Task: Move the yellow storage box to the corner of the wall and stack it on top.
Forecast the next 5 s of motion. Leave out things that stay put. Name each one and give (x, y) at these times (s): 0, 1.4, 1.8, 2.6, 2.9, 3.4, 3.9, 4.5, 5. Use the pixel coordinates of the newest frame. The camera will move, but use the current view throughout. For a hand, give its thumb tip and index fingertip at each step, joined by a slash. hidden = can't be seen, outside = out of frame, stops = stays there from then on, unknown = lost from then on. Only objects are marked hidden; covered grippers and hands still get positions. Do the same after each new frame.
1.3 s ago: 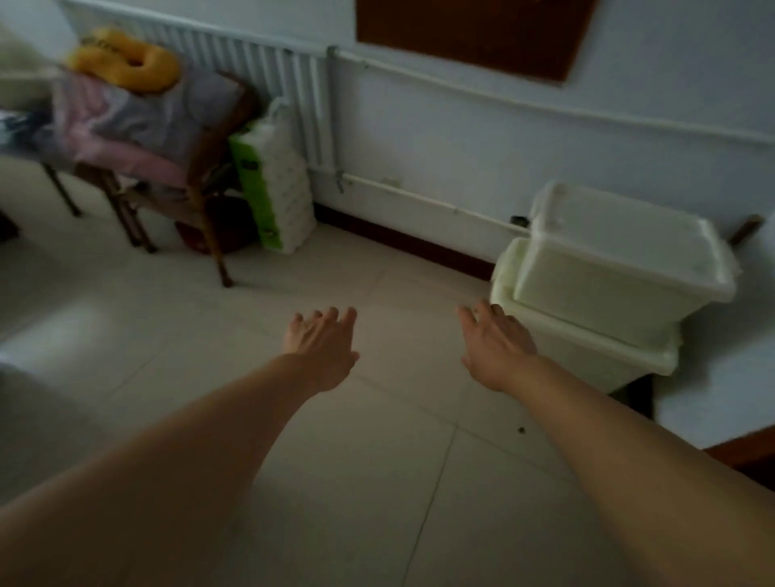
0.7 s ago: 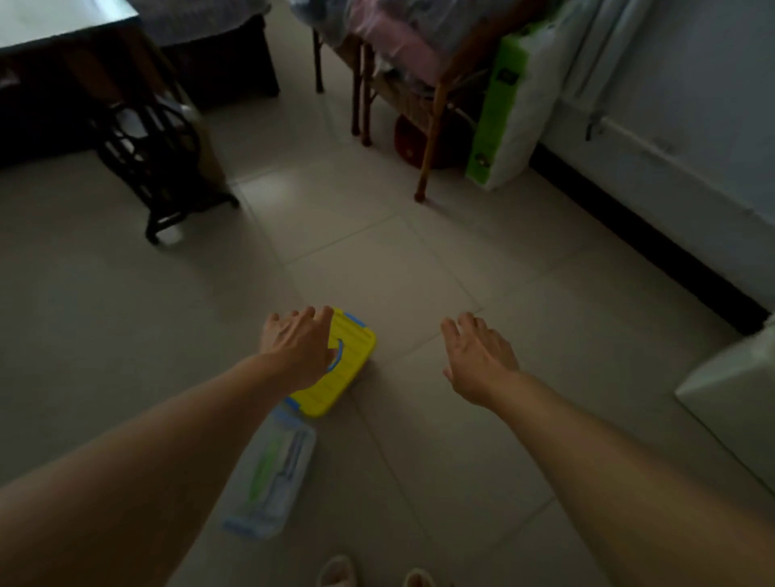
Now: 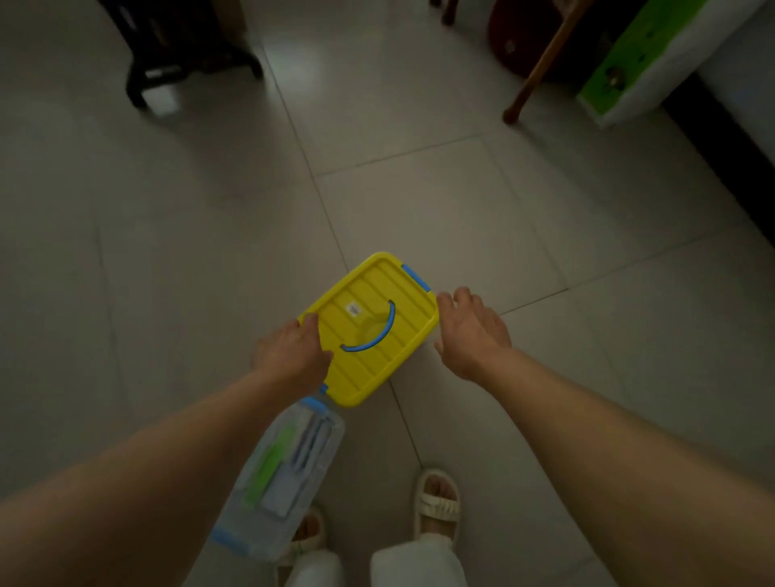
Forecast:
yellow-lidded storage box: (367, 328) (368, 329) (402, 325) (773, 213) outside hidden hidden hidden outside
left hand: (329, 347)/(311, 320) (306, 358)/(285, 351) (320, 336)/(302, 324) (637, 40)/(614, 17) outside unknown
right hand: (441, 337)/(443, 298) (423, 292)/(423, 276) (481, 298)/(485, 285) outside unknown

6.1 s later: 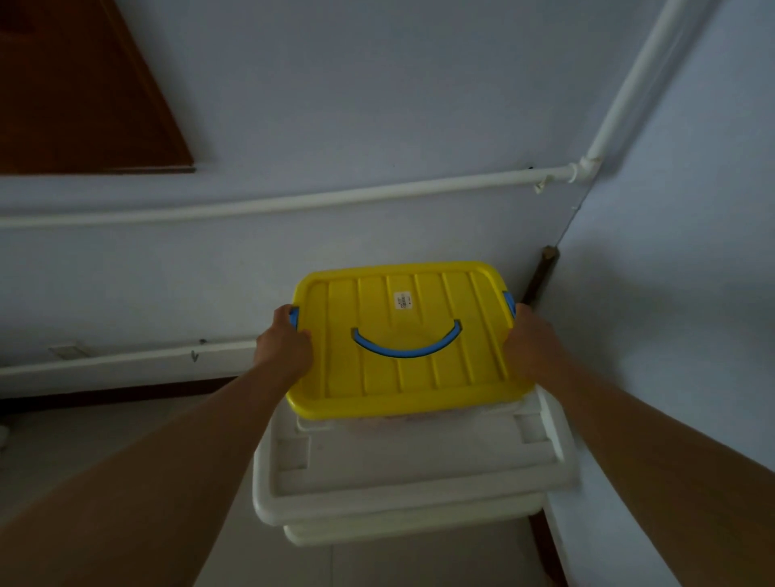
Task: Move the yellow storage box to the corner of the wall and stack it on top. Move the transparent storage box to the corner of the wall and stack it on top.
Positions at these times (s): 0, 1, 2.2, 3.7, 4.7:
left hand: (302, 328)/(289, 306) (213, 492)/(158, 431) unknown
right hand: (510, 329)/(517, 313) (477, 462)/(509, 410) unknown

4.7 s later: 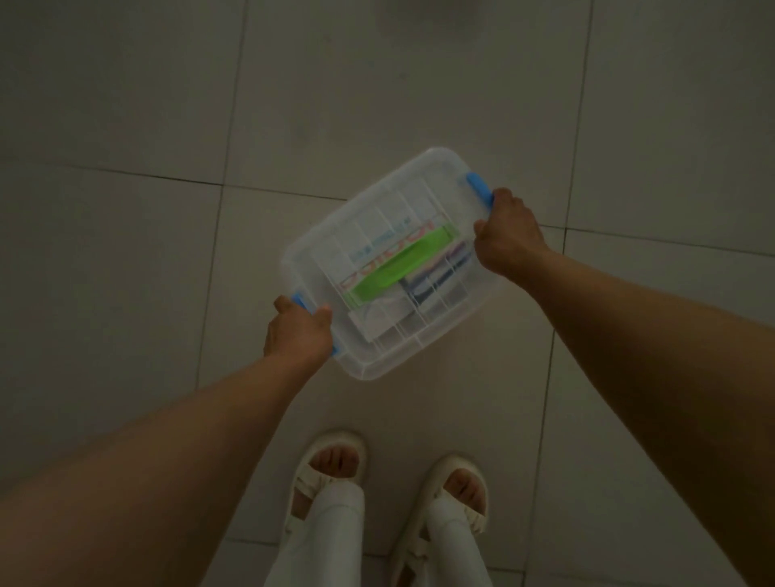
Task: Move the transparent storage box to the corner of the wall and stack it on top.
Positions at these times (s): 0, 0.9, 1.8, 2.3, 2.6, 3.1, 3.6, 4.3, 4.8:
transparent storage box with green handle: (397, 264) (534, 262) hidden hidden hidden hidden hidden hidden hidden
left hand: (322, 304)/(290, 306) (354, 228)/(315, 213) unknown
right hand: (482, 222)/(495, 198) (763, 266)/(768, 240) unknown

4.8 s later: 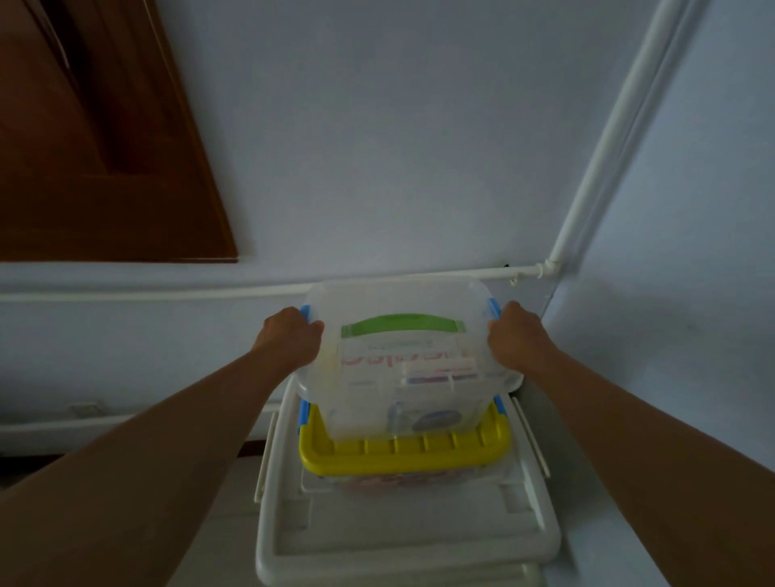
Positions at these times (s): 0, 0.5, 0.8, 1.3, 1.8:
left hand: (317, 319)/(297, 323) (385, 349)/(355, 305) (389, 391)/(370, 336) (393, 397)/(366, 337) (390, 462)/(347, 384)
right hand: (492, 317)/(505, 318) (443, 352)/(461, 308) (452, 389)/(456, 350) (459, 399)/(457, 349) (476, 461)/(484, 381)

